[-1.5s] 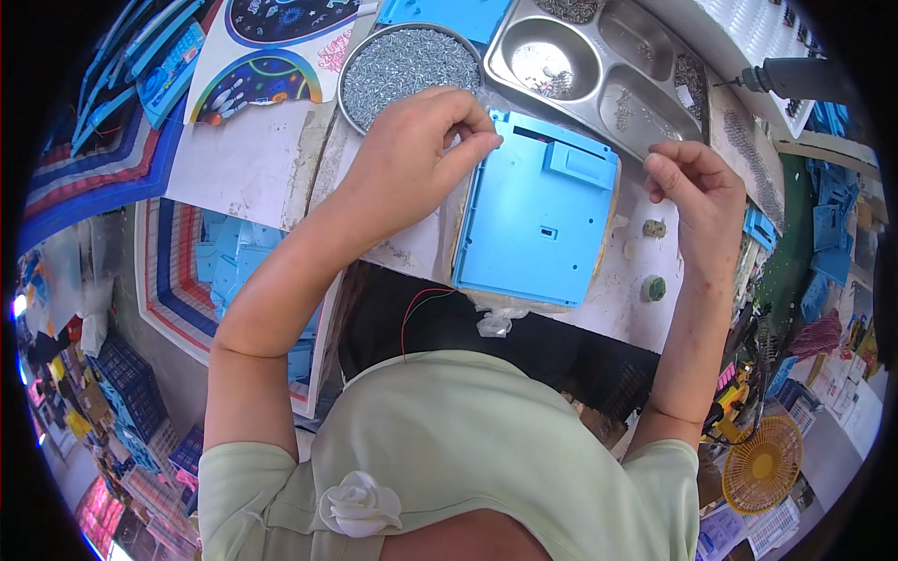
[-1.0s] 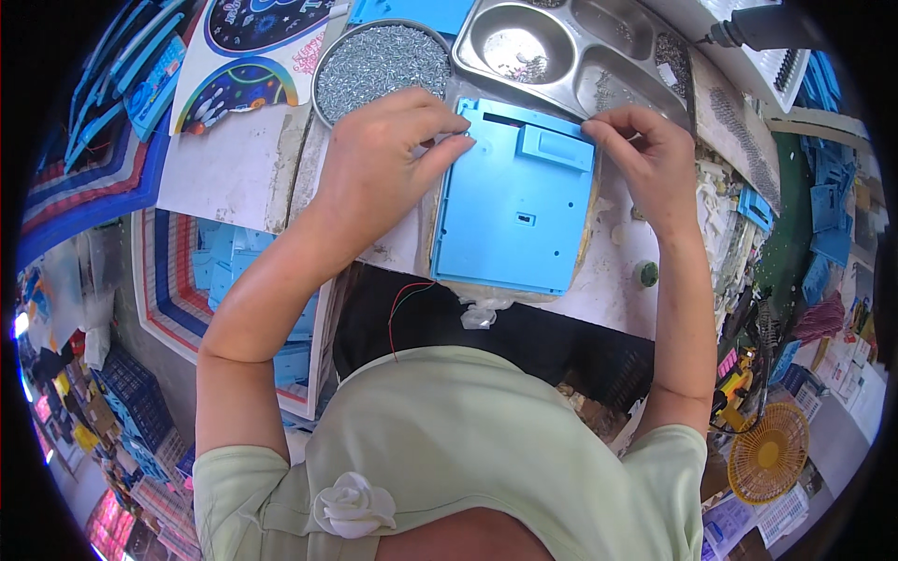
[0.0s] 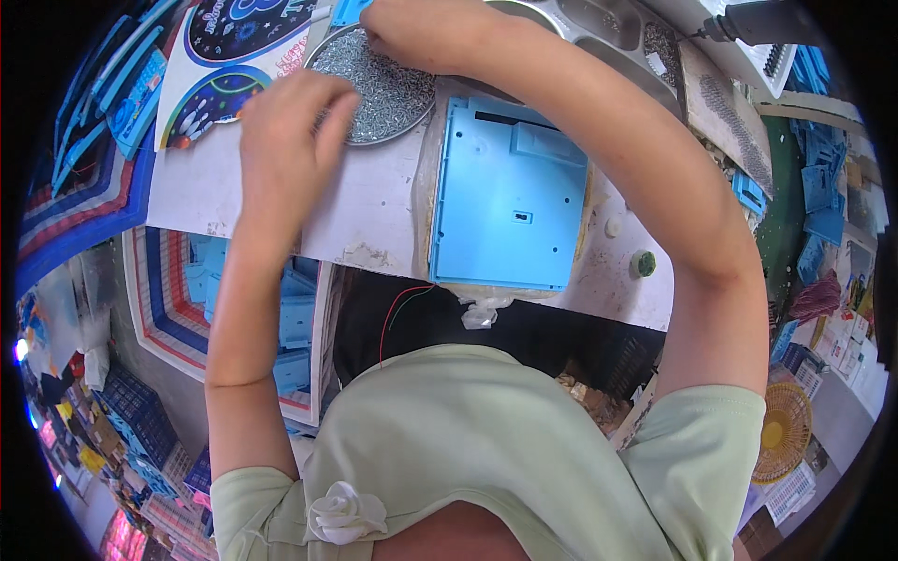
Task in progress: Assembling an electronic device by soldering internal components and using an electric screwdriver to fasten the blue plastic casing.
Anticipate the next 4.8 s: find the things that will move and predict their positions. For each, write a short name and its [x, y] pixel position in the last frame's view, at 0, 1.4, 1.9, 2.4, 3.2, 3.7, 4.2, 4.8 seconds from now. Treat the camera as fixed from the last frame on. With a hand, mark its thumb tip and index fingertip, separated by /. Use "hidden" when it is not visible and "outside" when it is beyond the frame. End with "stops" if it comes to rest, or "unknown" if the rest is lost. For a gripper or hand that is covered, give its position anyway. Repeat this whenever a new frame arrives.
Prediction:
gray electric screwdriver: [772, 21] hidden [774, 227] [731, 335] [759, 320] [710, 387] [706, 345] [726, 279]
left hand: [350, 101]/[341, 96] [526, 254]/[540, 243] [521, 260]/[522, 252] [519, 255]/[520, 240] [456, 141]/[433, 140] [527, 241]/[518, 228] [536, 243]/[535, 226] [525, 224]/[520, 215]
right hand: [390, 34]/[397, 35] [781, 102]/[752, 60] [821, 233]/[794, 120] [725, 398]/[740, 284] [759, 377]/[762, 270] [629, 393]/[659, 346] [639, 382]/[653, 318] [608, 257]/[637, 236]

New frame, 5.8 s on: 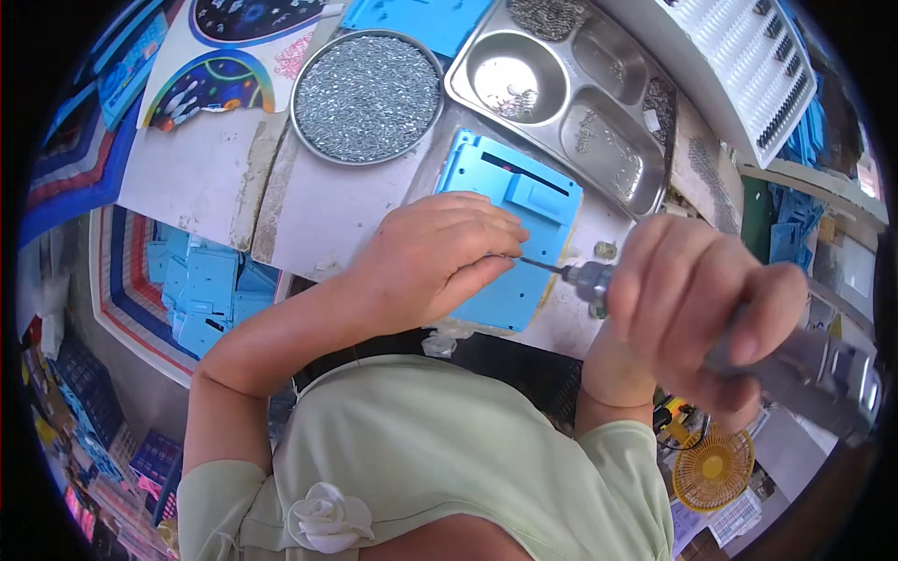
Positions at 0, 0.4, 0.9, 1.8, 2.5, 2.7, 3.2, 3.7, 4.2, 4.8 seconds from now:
gray electric screwdriver: [744, 351] [702, 274] [628, 102] [661, 288] [630, 419] [624, 421] [575, 447] [534, 411] [504, 369] [512, 435]
left hand: [498, 267]/[510, 254] [431, 186]/[439, 160] [374, 113]/[366, 110] [425, 209]/[417, 193] [432, 261]/[417, 244] [429, 268]/[420, 252] [423, 267]/[426, 252] [386, 236]/[374, 237] [396, 256]/[385, 255] [367, 277]/[386, 226]
right hand: [722, 432]/[734, 346] [702, 318]/[684, 217] [528, 85]/[525, 75] [693, 350]/[657, 194] [648, 498]/[644, 386] [644, 506]/[644, 401] [579, 534]/[591, 416] [480, 432]/[498, 308] [376, 351]/[422, 294] [406, 426]/[426, 376]

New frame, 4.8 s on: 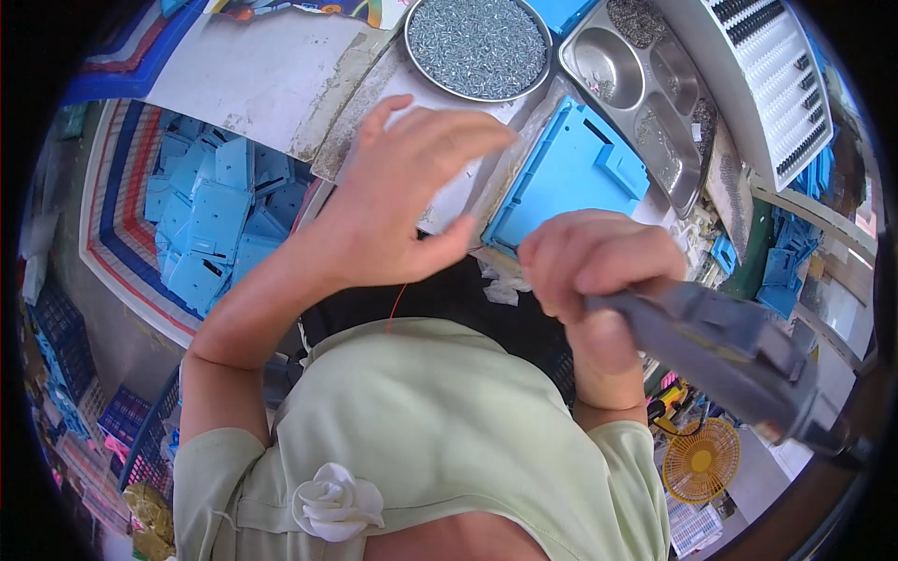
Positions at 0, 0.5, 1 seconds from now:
gray electric screwdriver: [681, 330] [757, 355] [751, 282]
left hand: [457, 207]/[507, 155] [561, 225]/[597, 218] [553, 224]/[590, 213]
right hand: [561, 339]/[587, 284] [742, 357]/[756, 308] [715, 241]/[714, 222]

